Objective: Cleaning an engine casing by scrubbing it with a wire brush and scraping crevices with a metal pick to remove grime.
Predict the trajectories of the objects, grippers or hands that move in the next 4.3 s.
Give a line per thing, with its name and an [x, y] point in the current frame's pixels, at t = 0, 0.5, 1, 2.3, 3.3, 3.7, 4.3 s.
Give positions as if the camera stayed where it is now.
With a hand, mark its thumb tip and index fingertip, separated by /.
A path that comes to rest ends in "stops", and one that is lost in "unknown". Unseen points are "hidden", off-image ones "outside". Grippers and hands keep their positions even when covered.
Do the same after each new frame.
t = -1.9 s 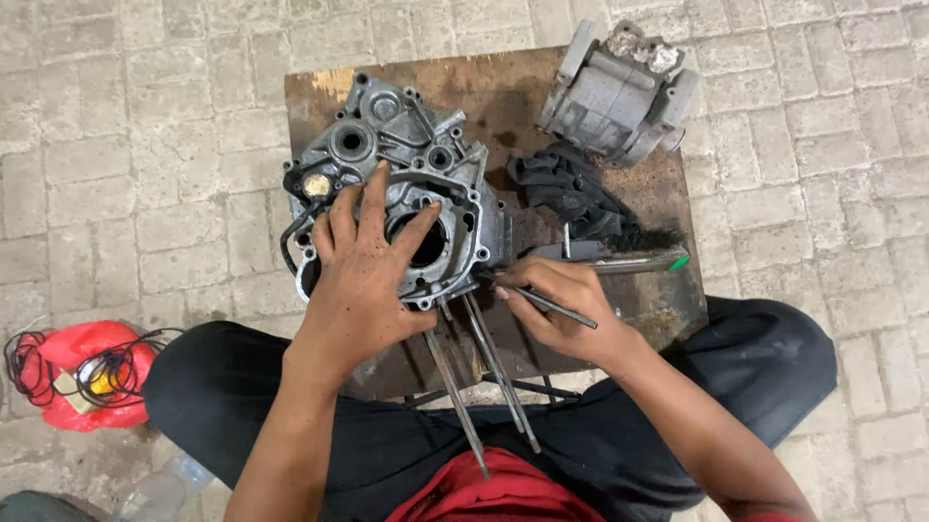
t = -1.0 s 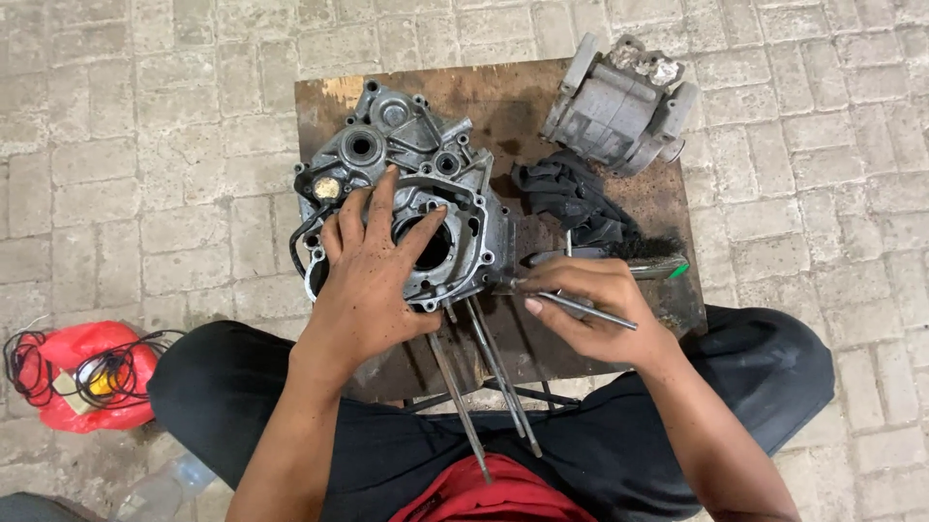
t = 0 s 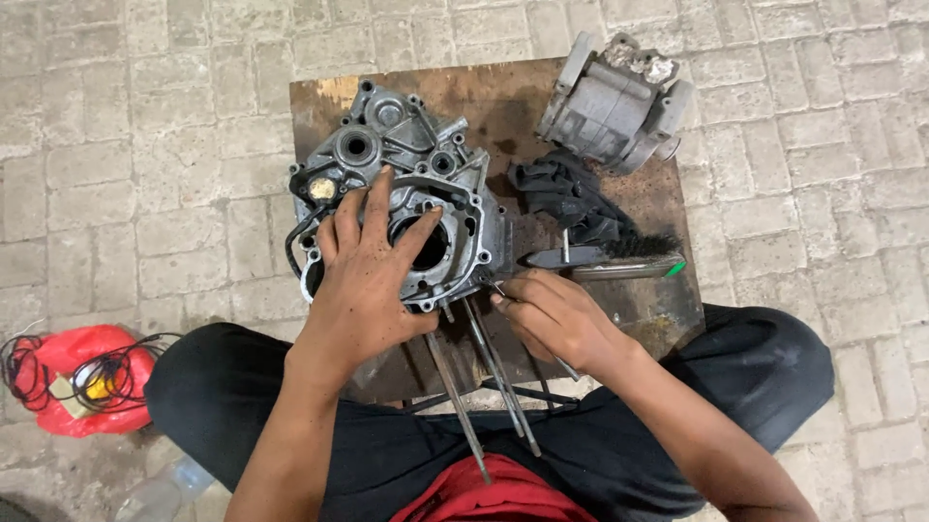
gray engine casing with long studs: [398, 200] [398, 198] [398, 197] [397, 202] [394, 199] [384, 191] [401, 240]
thin metal pick: [537, 334] [534, 335] [533, 341] [540, 333] [585, 281] [575, 261] [549, 307]
left hand: [427, 326]/[437, 212] [429, 322]/[437, 210] [427, 318]/[435, 209] [421, 324]/[434, 211] [412, 322]/[422, 248] [374, 314]/[375, 256] [354, 313]/[334, 266]
right hand: [508, 310]/[499, 300] [506, 309]/[499, 298] [498, 303]/[490, 294] [496, 304]/[493, 294] [546, 258]/[550, 244] [540, 240]/[534, 250] [532, 301]/[505, 266]

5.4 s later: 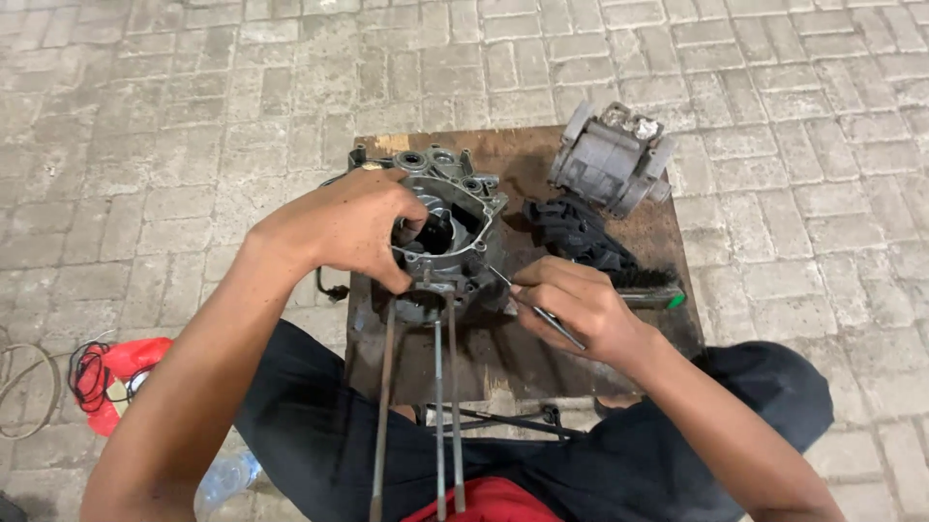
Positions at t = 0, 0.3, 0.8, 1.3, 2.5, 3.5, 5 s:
thin metal pick: [539, 309] [528, 311] [524, 309] [525, 311] [507, 345] [535, 325] [529, 338]
left hand: [397, 288]/[391, 249] [399, 287]/[400, 254] [394, 289]/[399, 246] [407, 299]/[412, 251] [433, 313]/[434, 282] [435, 320]/[436, 288] [458, 307]/[436, 277]
right hand: [513, 298]/[521, 304] [503, 304]/[522, 308] [500, 300]/[511, 306] [498, 299]/[518, 307] [475, 331]/[492, 341] [499, 301]/[518, 316] [493, 298]/[508, 311]

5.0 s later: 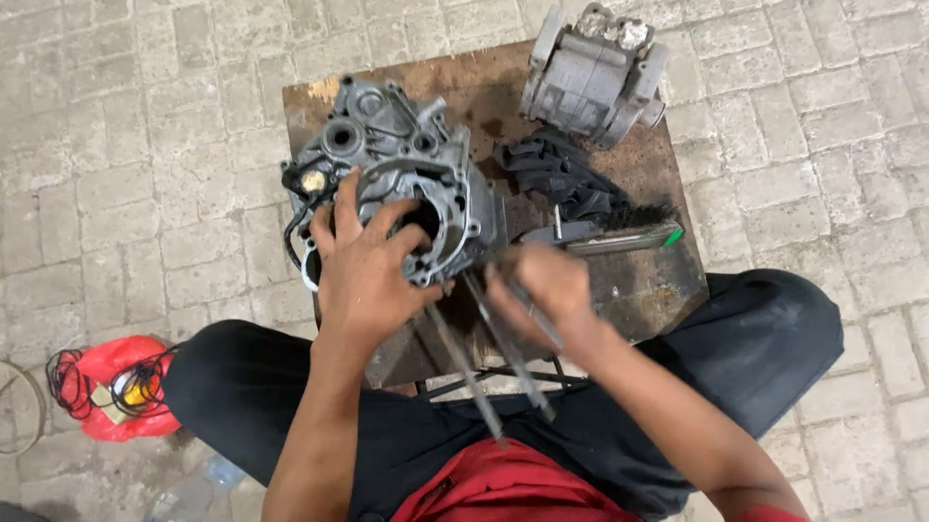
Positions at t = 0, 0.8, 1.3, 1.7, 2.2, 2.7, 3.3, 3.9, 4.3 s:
thin metal pick: [528, 307] [514, 303] [546, 258] [530, 282] [547, 252] [533, 289] [589, 233] [715, 220] [737, 182]
left hand: [448, 283]/[419, 255] [452, 261]/[426, 238] [458, 262]/[425, 242] [453, 262]/[429, 240] [452, 264]/[430, 240] [451, 264]/[433, 237] [451, 265]/[430, 243] [568, 304]/[586, 253] [579, 305]/[575, 241]
right hand: [484, 270]/[503, 281] [471, 275]/[480, 285] [505, 232]/[516, 245] [478, 258]/[491, 270] [497, 232]/[509, 248] [475, 258]/[488, 268] [554, 230]/[560, 231] [681, 212]/[678, 203] [712, 189]/[721, 182]

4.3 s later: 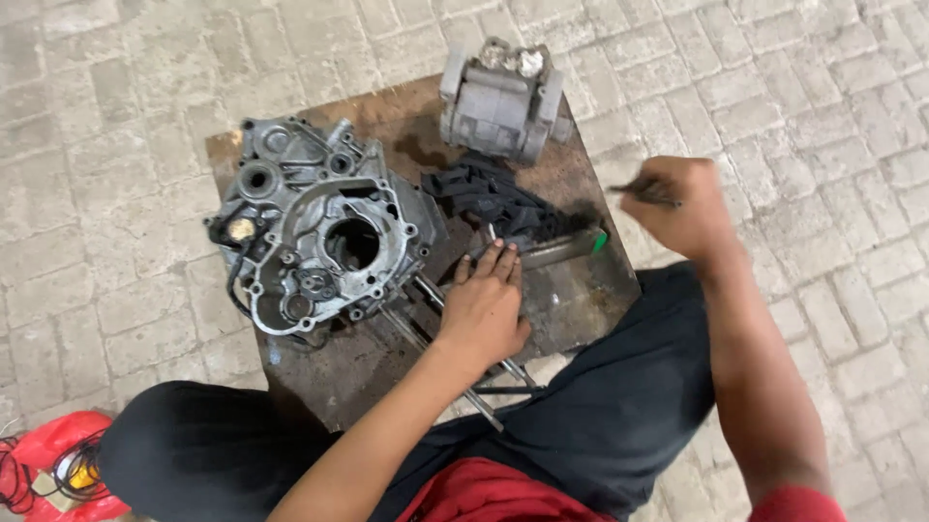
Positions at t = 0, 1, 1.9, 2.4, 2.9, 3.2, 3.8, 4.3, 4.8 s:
thin metal pick: [646, 196] [596, 230] [648, 224] [654, 204] [604, 206] [510, 214] [473, 289] [467, 296] [466, 295]
left hand: [524, 323]/[513, 263] [517, 319]/[511, 259] [521, 322]/[512, 265] [517, 325]/[510, 263] [519, 320]/[511, 263] [523, 359]/[528, 327] [357, 275]/[375, 264] stops
right hand: [626, 204]/[633, 197] [576, 227]/[598, 240] [661, 218]/[647, 225] [627, 209]/[641, 211] [580, 210]/[591, 203] [473, 220]/[480, 222] [426, 291]/[443, 298] [426, 282]/[439, 292] [423, 278]/[444, 290]

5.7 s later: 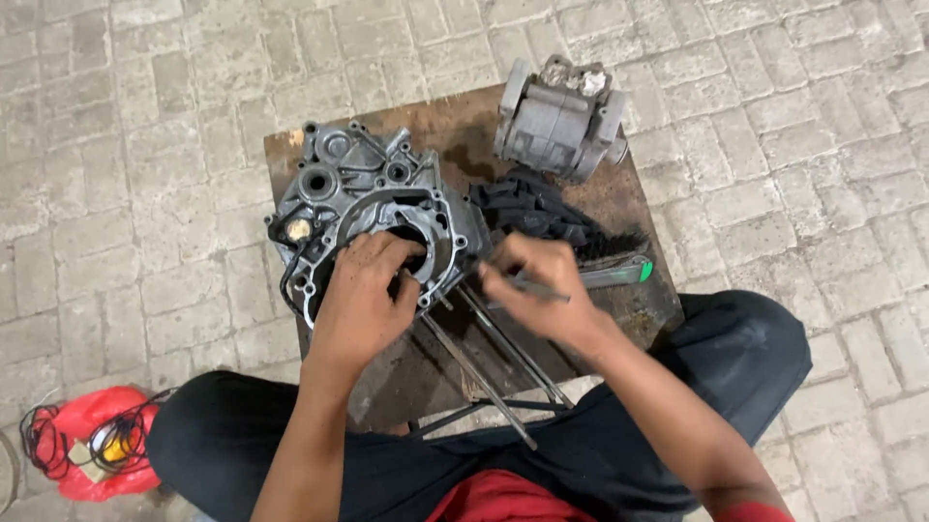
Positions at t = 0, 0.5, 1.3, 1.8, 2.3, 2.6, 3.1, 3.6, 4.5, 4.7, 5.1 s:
thin metal pick: [524, 286] [522, 282] [515, 291] [528, 280] [520, 267] [556, 257] [542, 253] [541, 253] [534, 276] [555, 261] [541, 286]
left hand: [408, 271]/[423, 259] [407, 272]/[421, 259] [405, 271]/[421, 252] [407, 275]/[423, 255] [410, 277]/[427, 257] [411, 278]/[428, 261] [411, 280]/[429, 260] [417, 275]/[429, 260] [447, 307]/[428, 270] [458, 299]/[433, 270] [459, 279]/[453, 264]
right hand: [478, 265]/[493, 281] [477, 261]/[501, 283] [477, 268]/[498, 289] [492, 278]/[508, 289] [480, 255]/[490, 264] [512, 245]/[520, 251] [513, 244]/[501, 247] [516, 246]/[510, 257] [507, 265]/[514, 279] [522, 249]/[527, 249] [507, 280]/[521, 286]

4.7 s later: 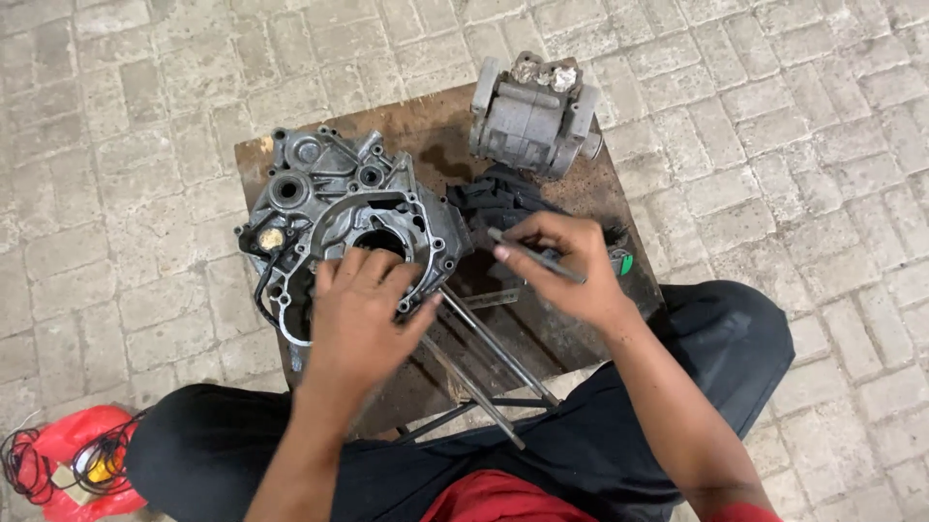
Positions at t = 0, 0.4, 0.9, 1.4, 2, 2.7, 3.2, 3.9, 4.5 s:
thin metal pick: [537, 257] [524, 283] [510, 288] [500, 311] [498, 318] [498, 311] [505, 296] [503, 302] [521, 264]
left hand: [442, 299]/[416, 271] [442, 279]/[435, 264] [424, 295]/[429, 271] [424, 300]/[429, 276] [425, 299]/[431, 276] [422, 302]/[429, 276] [422, 303]/[428, 276] [423, 303]/[430, 276] [435, 305]/[432, 273]
right hand: [503, 246]/[508, 246] [491, 278]/[505, 284] [481, 284]/[491, 291] [467, 296]/[475, 301] [461, 300]/[476, 305] [461, 294]/[476, 304] [466, 287]/[477, 295] [455, 295]/[466, 298] [479, 269]/[487, 278]

